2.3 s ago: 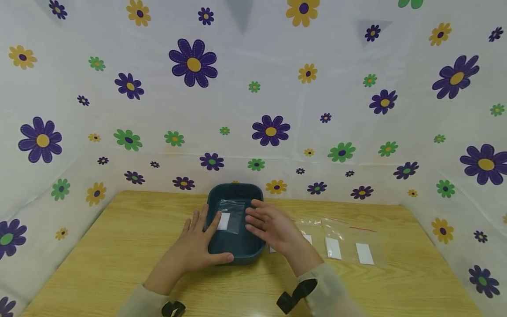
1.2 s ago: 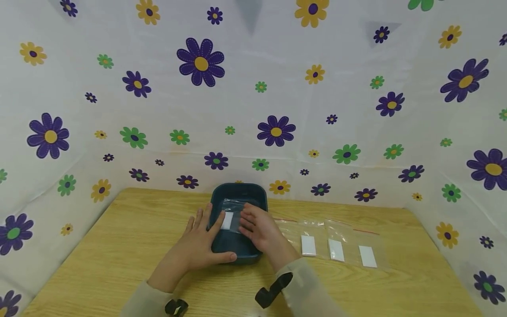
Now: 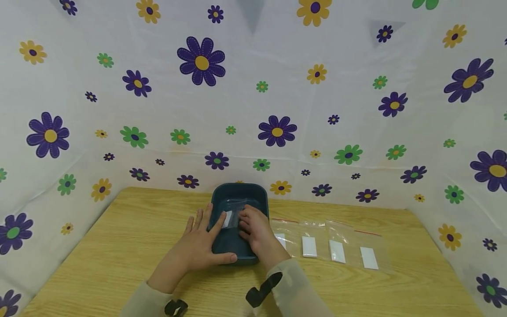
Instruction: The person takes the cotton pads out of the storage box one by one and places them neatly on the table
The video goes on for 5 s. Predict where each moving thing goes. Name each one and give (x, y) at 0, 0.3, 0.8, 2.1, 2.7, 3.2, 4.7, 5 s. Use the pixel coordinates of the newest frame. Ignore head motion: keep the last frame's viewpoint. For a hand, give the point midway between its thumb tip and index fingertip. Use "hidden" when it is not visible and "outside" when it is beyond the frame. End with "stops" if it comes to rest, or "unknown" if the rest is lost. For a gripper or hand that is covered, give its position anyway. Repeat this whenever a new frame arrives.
white cotton pad in clear zip bag: (232, 216) (232, 216) (232, 215) (228, 223) (226, 227) (231, 215) (300, 220) (316, 227)
right hand: (237, 206) (238, 205) (230, 208) (229, 212) (225, 210) (231, 203) (297, 209) (313, 215)

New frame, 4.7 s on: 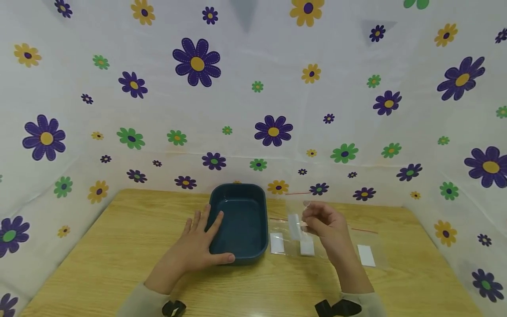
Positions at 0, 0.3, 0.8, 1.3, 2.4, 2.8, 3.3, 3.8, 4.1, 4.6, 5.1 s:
white cotton pad in clear zip bag: (297, 218) (313, 226) (339, 223) (348, 224) (376, 226) (385, 230) (390, 233) (393, 238) (395, 241) (397, 247) (399, 250)
right hand: (294, 208) (310, 214) (333, 210) (342, 210) (369, 211) (377, 215) (381, 218) (385, 221) (387, 222) (387, 225) (390, 229)

